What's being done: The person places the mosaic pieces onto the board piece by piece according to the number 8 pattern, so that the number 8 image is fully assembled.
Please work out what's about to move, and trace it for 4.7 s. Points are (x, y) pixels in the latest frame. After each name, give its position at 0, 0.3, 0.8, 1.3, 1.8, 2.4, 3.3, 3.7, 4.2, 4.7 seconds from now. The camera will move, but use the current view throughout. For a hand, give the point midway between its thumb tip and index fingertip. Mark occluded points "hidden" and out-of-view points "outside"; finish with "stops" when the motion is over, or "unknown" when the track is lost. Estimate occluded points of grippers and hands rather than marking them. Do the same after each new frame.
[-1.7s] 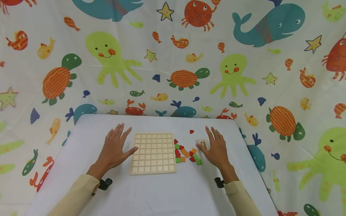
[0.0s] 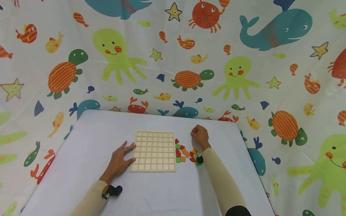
red quarter-circle tile: (193, 133) (185, 132) (160, 136) (149, 140) stops
right hand: (189, 132) (181, 132) (158, 137) (147, 141) (147, 141) (147, 139) (162, 136) (175, 137) (187, 143) (190, 150)

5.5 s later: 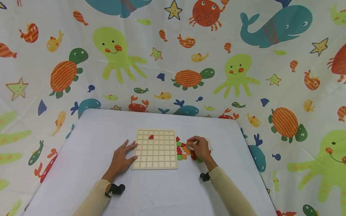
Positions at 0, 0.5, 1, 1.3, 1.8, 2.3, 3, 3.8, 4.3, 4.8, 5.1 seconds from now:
orange square tile: (189, 144) (172, 138) (161, 136) (157, 137) stops
red quarter-circle tile: (178, 139) (178, 139) (178, 139) (178, 139) (178, 139) (178, 139) (178, 139) (175, 135) (164, 135) stops
right hand: (185, 142) (167, 137) (157, 135) (154, 136) (152, 136) (155, 138) (174, 138) (172, 136) (160, 137) stops

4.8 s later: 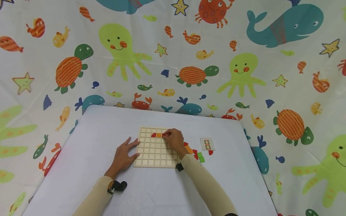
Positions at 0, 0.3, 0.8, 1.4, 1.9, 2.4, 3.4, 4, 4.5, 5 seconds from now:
green square tile: (182, 143) (182, 143) (182, 143) (182, 143) (182, 143) (181, 142) (160, 137) (153, 137) stops
right hand: (160, 136) (161, 135) (166, 135) (181, 137) (181, 141) (178, 142) (157, 137) (150, 137) (151, 140) (163, 140)

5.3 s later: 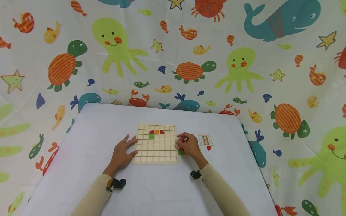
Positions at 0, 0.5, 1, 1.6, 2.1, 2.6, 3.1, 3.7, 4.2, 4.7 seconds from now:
green square tile: (181, 152) (181, 152) (180, 153) (180, 148) (171, 139) (162, 136) stops
right hand: (173, 140) (177, 151) (177, 155) (177, 149) (167, 139) (158, 136) (158, 136) (170, 137) (183, 142) (183, 145)

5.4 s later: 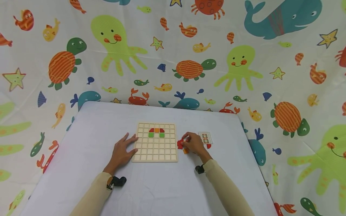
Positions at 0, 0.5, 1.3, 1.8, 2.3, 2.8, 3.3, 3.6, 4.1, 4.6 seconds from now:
red quarter-circle tile: (182, 140) (179, 137) (152, 138) stops
right hand: (179, 141) (175, 138) (151, 139) (148, 139) (148, 140) (158, 139) (179, 142) (183, 145) (183, 145) (180, 140)

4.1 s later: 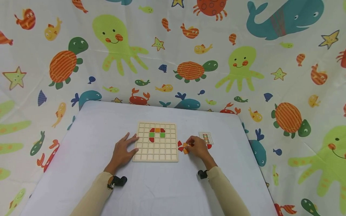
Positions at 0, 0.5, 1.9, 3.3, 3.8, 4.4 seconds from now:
orange square tile: (185, 145) (182, 141) (157, 139) stops
red quarter-circle tile: (180, 143) (180, 143) (180, 143) (181, 141) (169, 138) (161, 139)
right hand: (183, 146) (180, 141) (154, 140) (178, 141) (167, 138) (159, 139)

